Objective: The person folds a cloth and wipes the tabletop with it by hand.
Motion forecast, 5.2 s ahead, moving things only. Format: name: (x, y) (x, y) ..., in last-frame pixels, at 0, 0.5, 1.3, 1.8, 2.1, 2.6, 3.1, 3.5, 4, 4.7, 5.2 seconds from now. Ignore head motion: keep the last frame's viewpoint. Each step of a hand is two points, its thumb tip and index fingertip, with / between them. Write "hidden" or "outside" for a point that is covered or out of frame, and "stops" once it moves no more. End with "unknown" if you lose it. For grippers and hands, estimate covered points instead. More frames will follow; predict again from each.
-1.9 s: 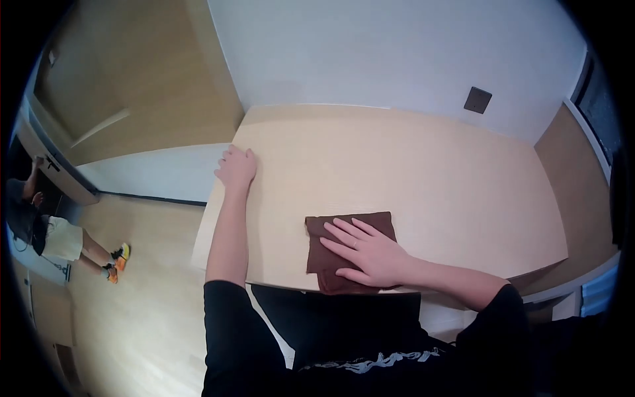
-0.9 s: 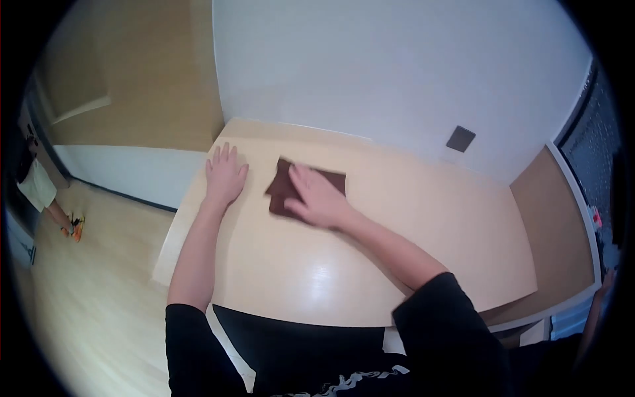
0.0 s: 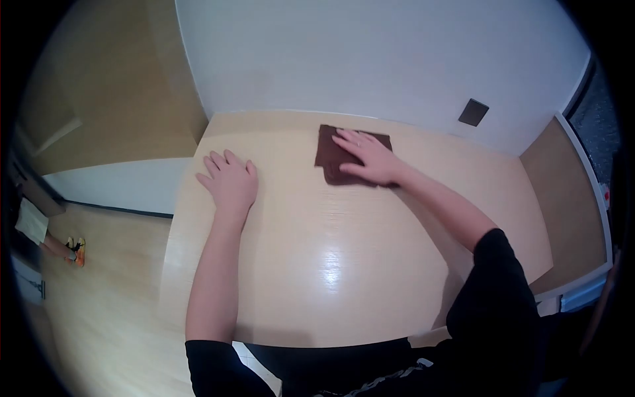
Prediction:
folded brown cloth: (353, 155) (348, 150) (406, 289) (376, 171) (375, 170) (380, 300) (370, 178) (367, 134) (362, 253) (387, 207) (367, 133)
right hand: (343, 169)/(337, 135) (328, 155)/(339, 131) (397, 309)/(389, 272) (360, 144)/(357, 139) (368, 167)/(363, 150) (383, 340)/(361, 317) (372, 185)/(359, 174) (363, 125)/(359, 120) (358, 278)/(340, 249) (389, 222)/(370, 198) (360, 136)/(354, 121)

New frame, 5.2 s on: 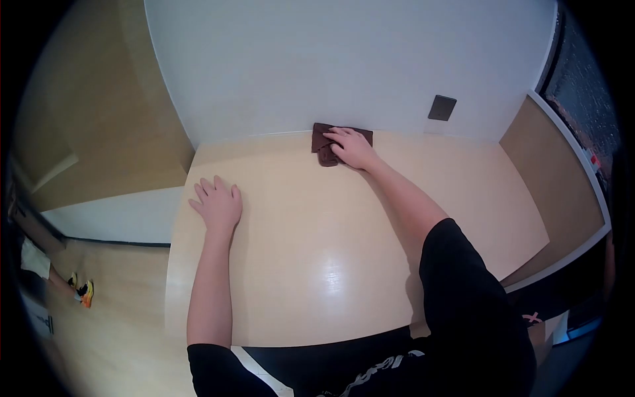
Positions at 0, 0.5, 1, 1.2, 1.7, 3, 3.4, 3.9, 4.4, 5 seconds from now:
folded brown cloth: (340, 145) (340, 160) (340, 152) (338, 150) (338, 151) (360, 236) (357, 233) (335, 157) stops
right hand: (333, 148)/(327, 135) (329, 165)/(326, 148) (328, 140)/(334, 137) (326, 137)/(334, 135) (330, 146)/(335, 136) (372, 246)/(353, 225) (361, 227)/(353, 207) (331, 145)/(329, 136) stops

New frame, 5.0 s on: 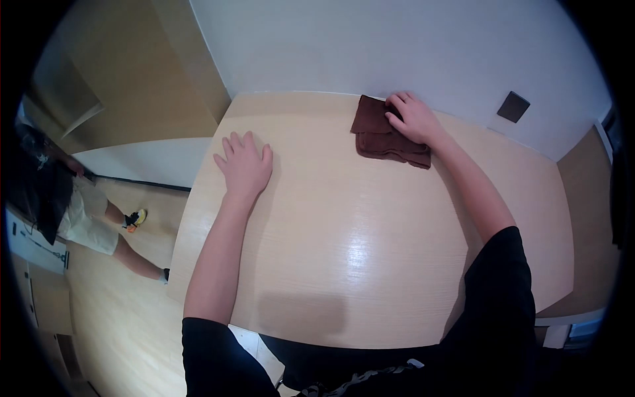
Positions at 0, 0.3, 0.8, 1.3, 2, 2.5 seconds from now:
folded brown cloth: (391, 133) (391, 134) (390, 133) (390, 132) (394, 226) (387, 175)
right hand: (389, 115)/(391, 103) (389, 115)/(391, 103) (386, 117)/(389, 103) (385, 117)/(390, 103) (393, 264)/(395, 233) (390, 156)/(388, 146)

